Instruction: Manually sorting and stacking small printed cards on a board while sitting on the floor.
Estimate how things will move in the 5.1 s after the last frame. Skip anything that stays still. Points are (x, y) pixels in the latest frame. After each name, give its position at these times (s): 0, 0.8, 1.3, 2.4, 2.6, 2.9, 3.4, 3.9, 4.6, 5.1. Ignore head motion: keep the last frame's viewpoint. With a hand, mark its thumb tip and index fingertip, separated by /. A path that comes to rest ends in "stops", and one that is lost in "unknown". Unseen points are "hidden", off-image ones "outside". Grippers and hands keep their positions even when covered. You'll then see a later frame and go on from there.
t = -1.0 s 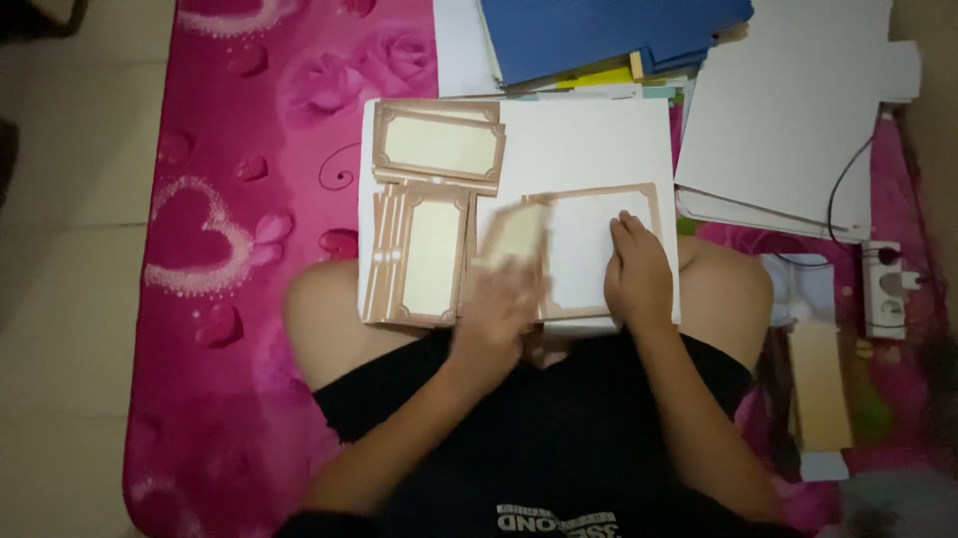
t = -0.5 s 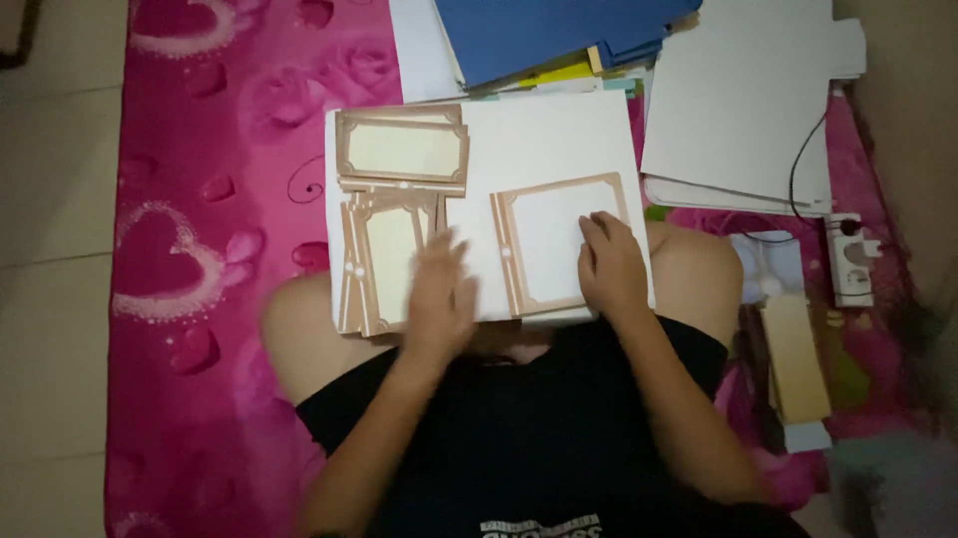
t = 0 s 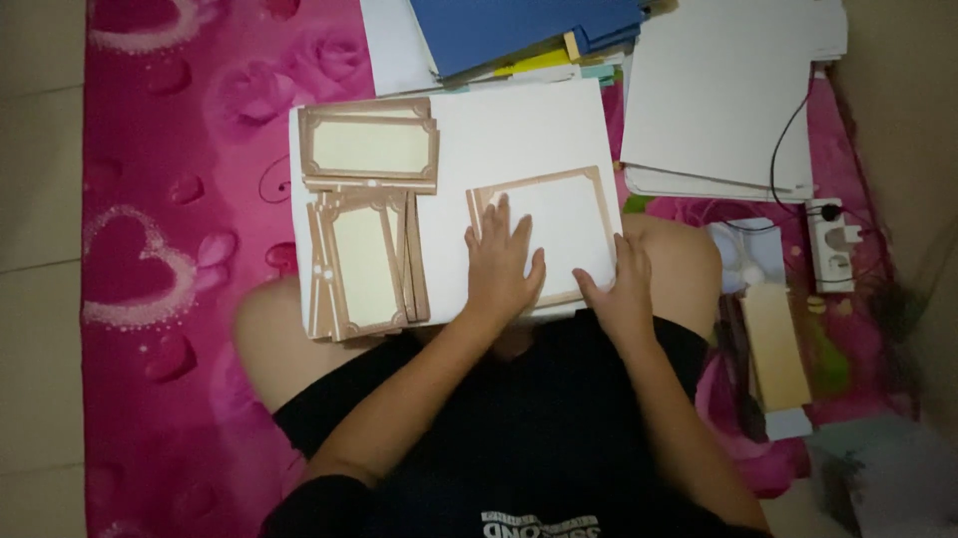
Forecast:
cream card with brown border: (543, 241) (537, 240) (519, 246) stops
left hand: (539, 252)/(528, 218) (548, 251)/(545, 225) (511, 242)/(493, 189) (536, 222)/(534, 180) (535, 221)/(533, 180) (536, 220)/(536, 181) (534, 219)/(531, 180) (537, 217)/(534, 179) (540, 215)/(540, 181) (542, 231)/(541, 192)
right hand: (574, 265)/(618, 232) (542, 296)/(559, 260) (556, 282)/(547, 255) (557, 226)/(547, 182) (567, 276)/(557, 231) (560, 237)/(555, 196) (568, 281)/(563, 240) (558, 235)/(540, 196) (555, 238)/(552, 197) (555, 225)/(551, 179)

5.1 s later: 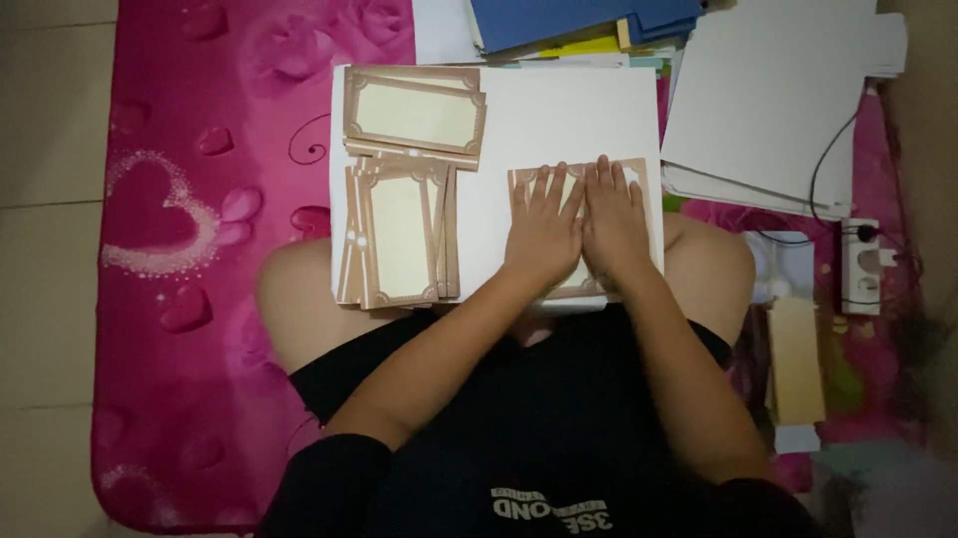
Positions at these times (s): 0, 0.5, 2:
right hand: (590, 215)/(590, 167) (591, 247)/(590, 205) (599, 225)/(590, 177)

